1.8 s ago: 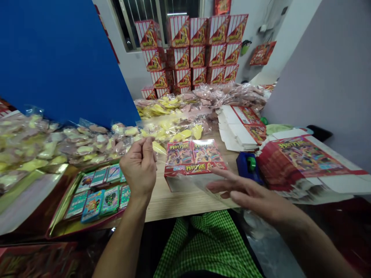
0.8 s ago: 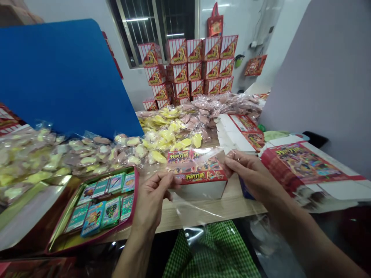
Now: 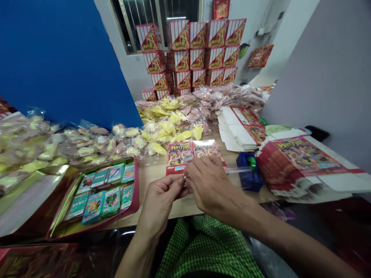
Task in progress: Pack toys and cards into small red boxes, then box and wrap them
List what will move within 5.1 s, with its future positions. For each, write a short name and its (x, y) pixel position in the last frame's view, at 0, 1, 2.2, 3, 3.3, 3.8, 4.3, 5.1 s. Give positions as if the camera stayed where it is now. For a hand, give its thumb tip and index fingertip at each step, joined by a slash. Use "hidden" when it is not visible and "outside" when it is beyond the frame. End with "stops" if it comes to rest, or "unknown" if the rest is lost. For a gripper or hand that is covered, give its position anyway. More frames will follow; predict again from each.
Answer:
clear plastic wrapping sheet: (206, 197) (215, 206) (209, 211) (201, 189) (199, 189) (197, 188) (196, 188) (199, 197)
left hand: (190, 177)/(190, 178) (204, 184)/(203, 186) (171, 171)/(165, 173) (166, 173)/(171, 168) (171, 167)/(172, 163) (172, 166)/(164, 172) (170, 169)/(164, 174) (170, 169)/(168, 166)
right hand: (195, 179)/(191, 182) (202, 186)/(192, 184) (297, 205)/(283, 188) (230, 166)/(231, 171) (222, 164)/(222, 163) (217, 161)/(228, 168) (218, 162)/(229, 170) (219, 161)/(229, 166)

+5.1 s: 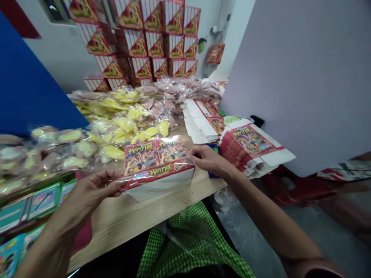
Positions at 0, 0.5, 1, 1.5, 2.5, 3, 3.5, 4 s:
red display box of toy packs: (158, 168) (158, 168) (158, 168) (158, 168) (158, 168) (161, 163) (158, 168) (161, 176)
clear plastic wrapping sheet: (165, 205) (164, 204) (164, 204) (168, 203) (154, 130) (158, 142) (156, 153) (158, 167)
left hand: (126, 181)/(123, 178) (130, 180)/(124, 179) (126, 188)/(121, 174) (143, 194)/(151, 186) (138, 140)/(130, 145) (141, 138)/(136, 142) unknown
right hand: (184, 158)/(193, 162) (187, 162)/(195, 164) (189, 161)/(194, 160) (199, 161)/(193, 147) (168, 140)/(171, 140) (170, 134)/(175, 134) (167, 138)/(171, 143) (178, 143)/(184, 144)

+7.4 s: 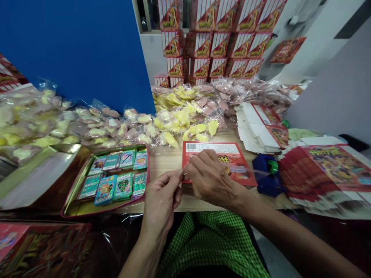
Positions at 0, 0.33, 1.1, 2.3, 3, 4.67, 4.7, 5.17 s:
clear plastic wrapping sheet: (216, 176) (217, 177) (219, 177) (216, 176) (219, 180) (219, 184) (220, 185) (221, 175)
left hand: (188, 169)/(186, 178) (191, 172)/(188, 176) (190, 172)/(187, 175) (188, 167)/(190, 169) (190, 168)/(191, 172) (200, 158)/(187, 154) stops
right hand: (191, 169)/(189, 177) (193, 169)/(191, 178) (195, 169)/(191, 177) (193, 170)/(189, 168) (198, 156)/(198, 157) (343, 228)/(311, 221) (343, 228)/(311, 221) (255, 176)/(247, 157)

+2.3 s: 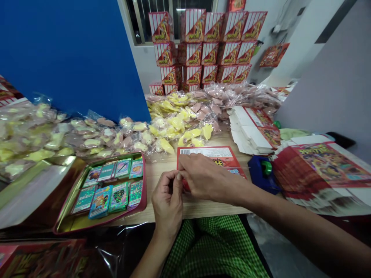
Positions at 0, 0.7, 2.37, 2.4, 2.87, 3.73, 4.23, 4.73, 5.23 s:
clear plastic wrapping sheet: (210, 181) (213, 185) (214, 189) (214, 190) (215, 180) (210, 175) (222, 212) (227, 210) (212, 171)
left hand: (181, 174)/(184, 175) (184, 175)/(185, 178) (192, 164)/(180, 160) (192, 164)/(181, 162) (193, 165)/(180, 163) (184, 160)/(182, 162) unknown
right hand: (187, 176)/(183, 175) (192, 162)/(191, 163) (336, 226)/(308, 221) (336, 226)/(308, 221) (248, 178)/(239, 159) (235, 162)/(243, 168) (272, 210)/(283, 221) (283, 213)/(290, 222) (237, 157)/(243, 161)

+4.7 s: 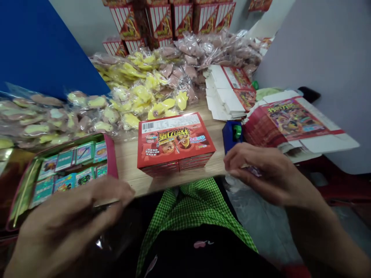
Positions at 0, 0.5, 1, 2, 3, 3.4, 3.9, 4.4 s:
red display box of toy packs: (175, 144) (175, 144) (175, 144) (169, 135) (169, 143) (175, 144) (173, 139) (169, 134)
clear plastic wrapping sheet: (179, 179) (173, 143) (175, 146) (169, 135) (170, 139) (175, 140) (173, 135) (169, 124)
right hand: (230, 172)/(236, 179) (201, 123)/(208, 127) (199, 129)/(207, 131) (204, 123)/(197, 129) (204, 124)/(188, 128) (209, 123)/(189, 127) (197, 157)/(196, 131) (198, 144)/(191, 126)

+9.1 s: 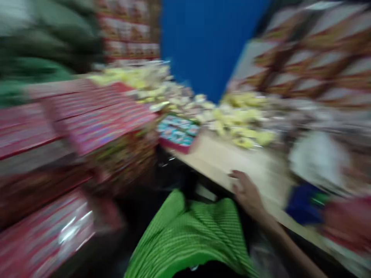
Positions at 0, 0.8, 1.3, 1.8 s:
small red folding carton: hidden outside (303, 187) (235, 158)
right hand: (232, 182)/(226, 177) outside (322, 199)/(322, 174) (255, 153)/(244, 149)

